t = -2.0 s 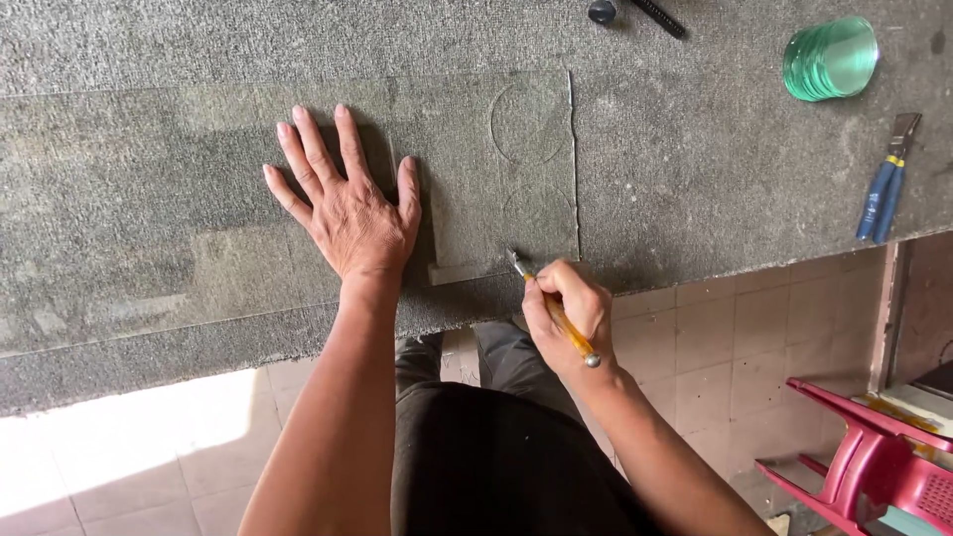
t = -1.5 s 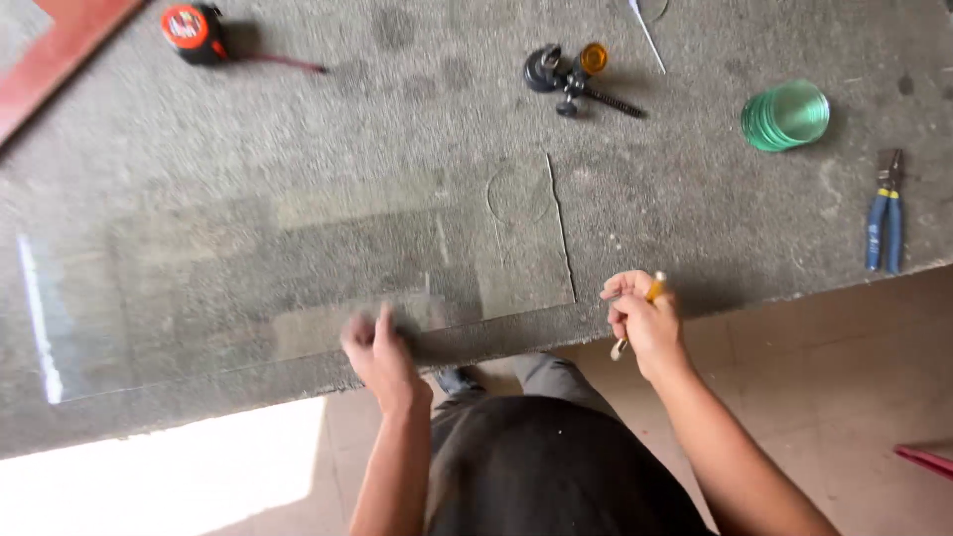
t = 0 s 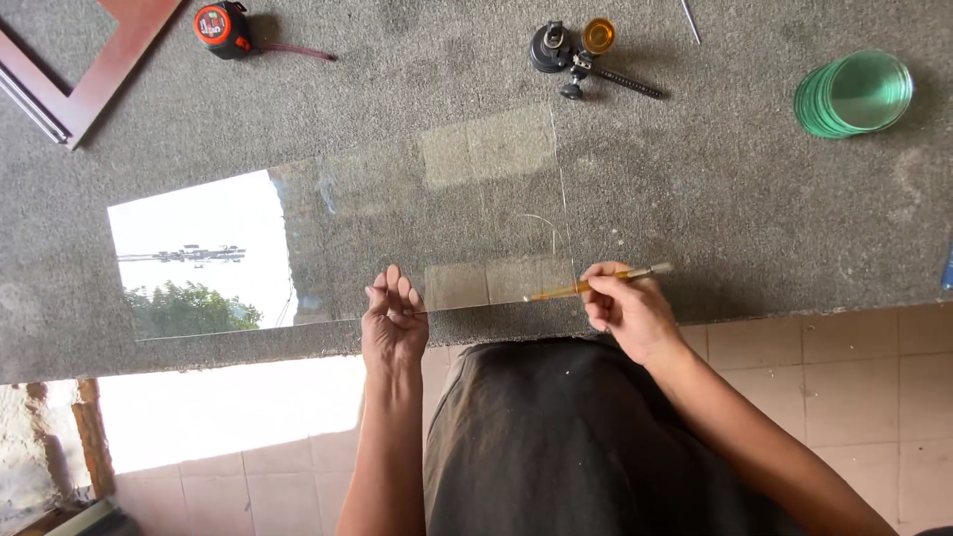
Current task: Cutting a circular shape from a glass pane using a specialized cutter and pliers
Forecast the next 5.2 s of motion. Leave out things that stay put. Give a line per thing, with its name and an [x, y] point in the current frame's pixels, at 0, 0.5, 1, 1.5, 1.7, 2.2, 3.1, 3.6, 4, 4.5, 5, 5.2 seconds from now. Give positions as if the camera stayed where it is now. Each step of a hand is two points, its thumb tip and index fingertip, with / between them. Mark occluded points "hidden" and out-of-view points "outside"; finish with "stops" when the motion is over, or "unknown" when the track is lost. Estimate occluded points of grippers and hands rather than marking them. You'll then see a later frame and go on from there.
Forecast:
yellow-handled glass cutter: [596, 283] [572, 285] [568, 204] [538, 177] [559, 180] [560, 256] [553, 230] [576, 249] [565, 266] [629, 294] [701, 344] [694, 342]
long glass pane: [350, 238] [350, 243] [349, 258] [359, 259] [353, 261] [356, 259] [353, 255] [351, 255] [319, 249] [249, 254] [294, 263] [294, 263]
round-cut glass piece: hidden hidden hidden hidden hidden hidden hidden hidden [526, 232] [591, 232] [585, 239] [585, 239]
left hand: [371, 286]/[385, 276] [372, 287]/[387, 279] [368, 309]/[380, 298] [375, 312]/[383, 300] [372, 312]/[385, 301] [370, 311]/[384, 300] [369, 309]/[383, 298] [369, 309]/[382, 298] [367, 305]/[380, 293] [337, 291]/[365, 298] [496, 339]/[502, 339] [543, 329]/[538, 327]
right hand: [593, 277]/[584, 273] [590, 269]/[560, 278] [594, 199]/[564, 197] [569, 166]/[538, 169] [590, 171]/[565, 174] [521, 237]/[505, 233] [604, 198]/[565, 216] [619, 197]/[588, 217] [534, 231]/[523, 233] [595, 244]/[586, 252] [684, 265]/[658, 293] [686, 324]/[674, 303]

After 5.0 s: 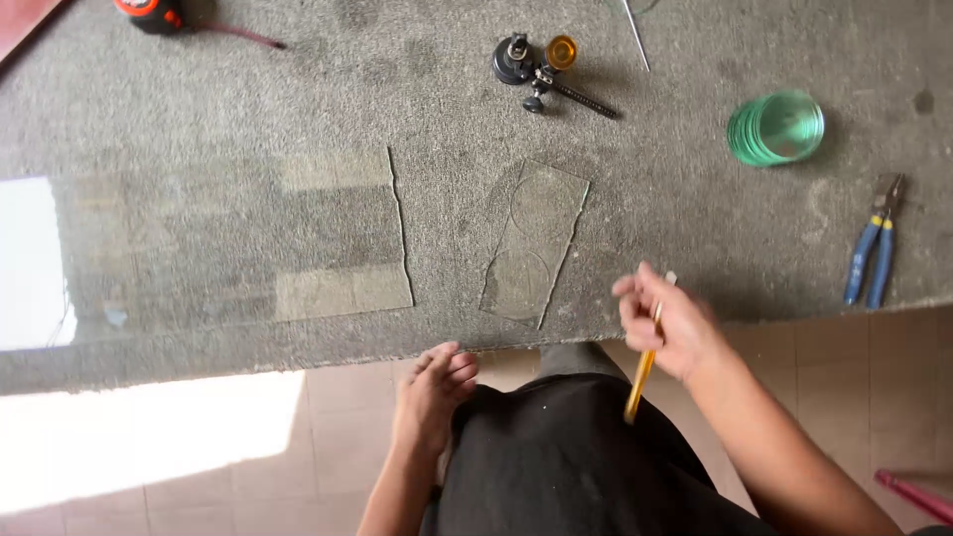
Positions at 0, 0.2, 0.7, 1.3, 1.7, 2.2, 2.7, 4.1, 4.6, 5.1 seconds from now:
yellow-handled glass cutter: [649, 350] [642, 348] [693, 225] [663, 237] [672, 238] [591, 303] [590, 310] [714, 269] [786, 385] [787, 456]
round-cut glass piece: [536, 246] [536, 246] [529, 238] [533, 228] [544, 229] [524, 275] [521, 269] [520, 293] stops
round-cut glass piece: hidden hidden hidden hidden hidden hidden hidden [563, 336] [637, 353] [662, 421]
left hand: [447, 348]/[454, 348] [496, 337]/[490, 335] [521, 288]/[500, 313] [520, 279]/[501, 306] [529, 287]/[524, 287] [516, 340]/[519, 340] [516, 336]/[519, 337] [567, 340]/[552, 333] [621, 355]/[611, 353] [655, 387]/[648, 386]
right hand: [634, 274]/[610, 301] [635, 331]/[623, 310] [675, 238]/[654, 237] [641, 236]/[623, 235] [634, 253]/[631, 245] [570, 313]/[572, 309] [567, 318]/[580, 315] [676, 262]/[677, 250] [783, 399]/[751, 364] [797, 447]/[782, 438]

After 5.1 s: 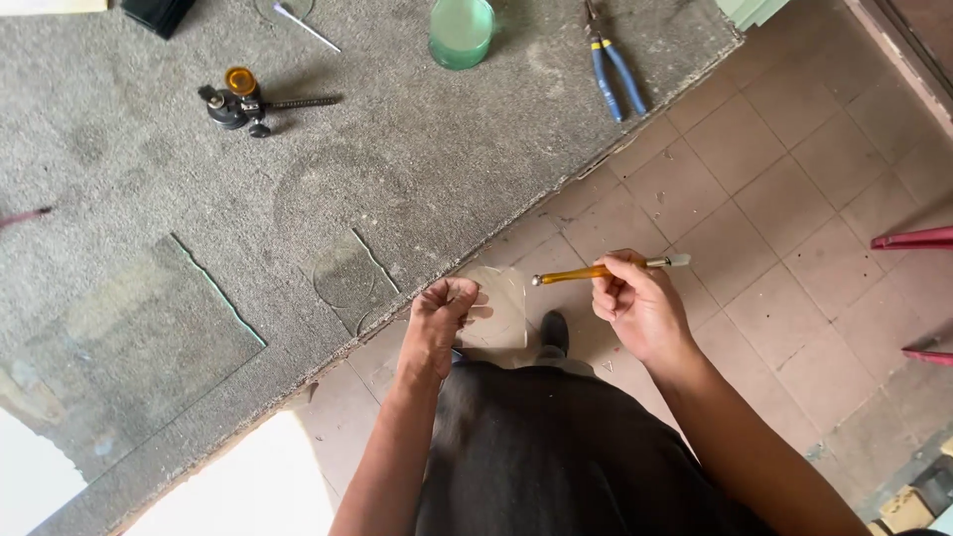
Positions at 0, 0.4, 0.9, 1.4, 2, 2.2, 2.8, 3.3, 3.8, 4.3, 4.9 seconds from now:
yellow-handled glass cutter: [610, 270] [634, 247] [656, 222] [671, 283] [586, 296] [536, 292] [430, 202] [384, 215] [403, 243] [401, 250] [441, 202]
round-cut glass piece: [354, 283] [354, 283] [354, 283] [354, 283] [354, 283] [362, 278] [344, 281] [344, 281] [344, 281] [344, 280] [368, 265]
round-cut glass piece: [491, 307] [527, 289] [546, 260] [483, 212] [481, 162] stops
left hand: [481, 284]/[480, 287] [517, 270]/[509, 275] [528, 254]/[525, 257] [475, 217]/[467, 215] [343, 324]/[338, 314] [336, 321]/[332, 313] [400, 336]/[390, 345] [385, 314]/[379, 339] [361, 319]/[343, 349] [351, 294]/[329, 313] [374, 267]/[344, 285]
right hand: [613, 257]/[598, 258] [644, 225]/[624, 231] [663, 206]/[644, 214] [689, 268]/[672, 280] [583, 279]/[573, 307] [516, 275]/[513, 252] [422, 226]/[415, 226] [368, 236]/[374, 241] [392, 262]/[388, 260] [389, 267]/[396, 258] [437, 230]/[442, 236]

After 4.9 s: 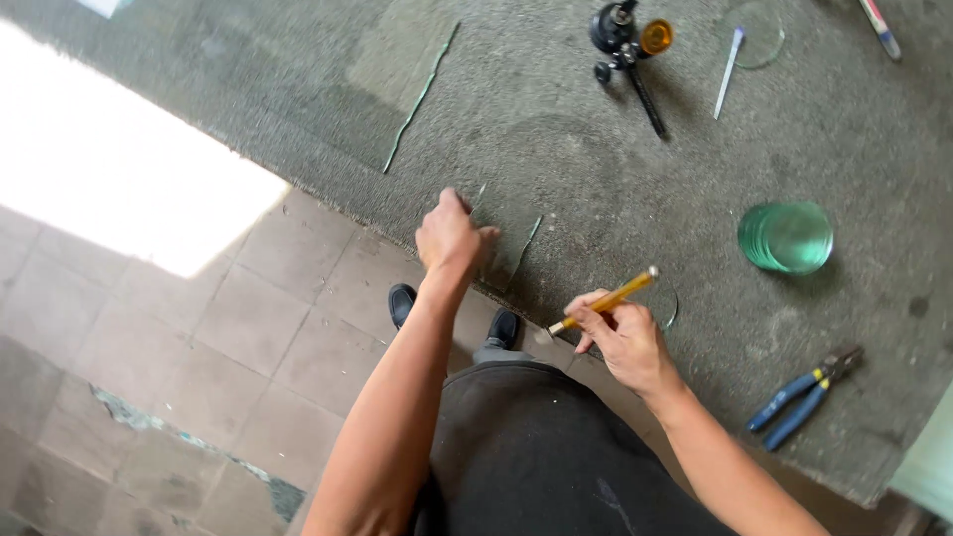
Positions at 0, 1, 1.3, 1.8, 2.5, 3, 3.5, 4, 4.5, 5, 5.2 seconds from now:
yellow-handled glass cutter: [603, 302] [546, 481] [542, 484] [559, 502] [584, 518] [603, 499] [569, 501] [554, 480] [604, 464] [754, 321] [754, 321]
round-cut glass piece: [499, 238] [525, 401] [533, 432] [549, 451] [552, 435] [540, 432] [525, 423] [508, 374] [519, 330] [573, 281] [555, 281]
left hand: [495, 238]/[464, 215] [518, 380]/[505, 378] [522, 405]/[512, 402] [533, 423]/[520, 419] [534, 421]/[523, 416] [527, 407]/[525, 406] [519, 404]/[518, 396] [499, 362]/[503, 354] [508, 322]/[508, 309] [546, 273]/[541, 263] [529, 272]/[525, 261]
right hand: [573, 309]/[566, 313] [567, 502]/[554, 489] [571, 522]/[557, 494] outside/[574, 510] outside/[603, 532] outside/[622, 522] outside/[585, 518] [586, 512]/[562, 489] [631, 457]/[648, 453] [774, 363]/[819, 380] [762, 383]/[789, 408]

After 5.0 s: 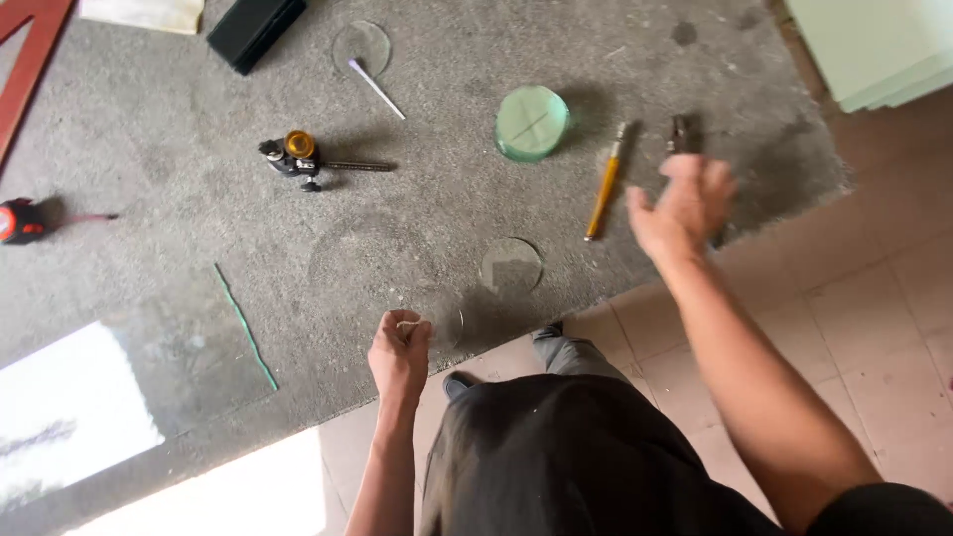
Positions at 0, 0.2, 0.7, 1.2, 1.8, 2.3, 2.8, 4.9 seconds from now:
round-cut glass piece: [432, 323] [434, 329] [439, 341] [437, 341] [441, 338] [442, 330] [441, 335] [505, 268]
blue-handled pliers: [683, 141] [685, 176] [604, 357] [482, 412] [482, 398] [476, 395] [470, 405] [656, 198]
left hand: [425, 327]/[418, 323] [425, 333]/[417, 327] [436, 343]/[417, 333] [431, 341]/[390, 297] [432, 338]/[394, 299] [436, 336]/[409, 304] [437, 332]/[404, 306] unknown
right hand: [635, 194]/[671, 172] [661, 205]/[698, 198] [589, 389]/[587, 400] [482, 454]/[482, 446] [490, 444]/[497, 445] [478, 432]/[489, 433] [474, 434]/[483, 446] [464, 381]/[452, 370]

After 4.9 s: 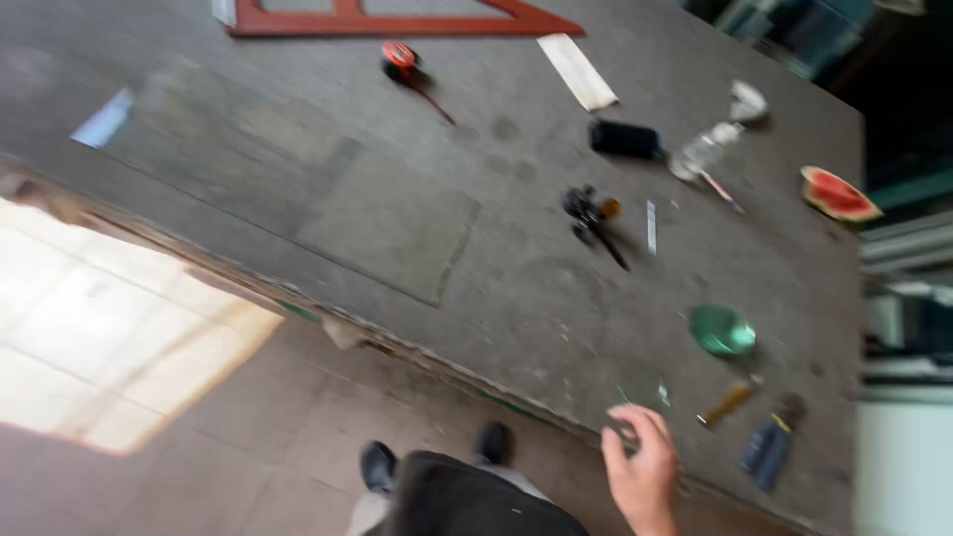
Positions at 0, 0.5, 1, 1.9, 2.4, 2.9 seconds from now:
black compass circle cutter: [591, 219] [591, 219] [599, 230] [476, 220] [481, 212] [477, 222]
right hand: [618, 437]/[615, 421] [622, 323]/[620, 316] [602, 256]/[612, 252] [487, 247]/[487, 247] [517, 251]/[520, 250] [521, 270]/[529, 263]

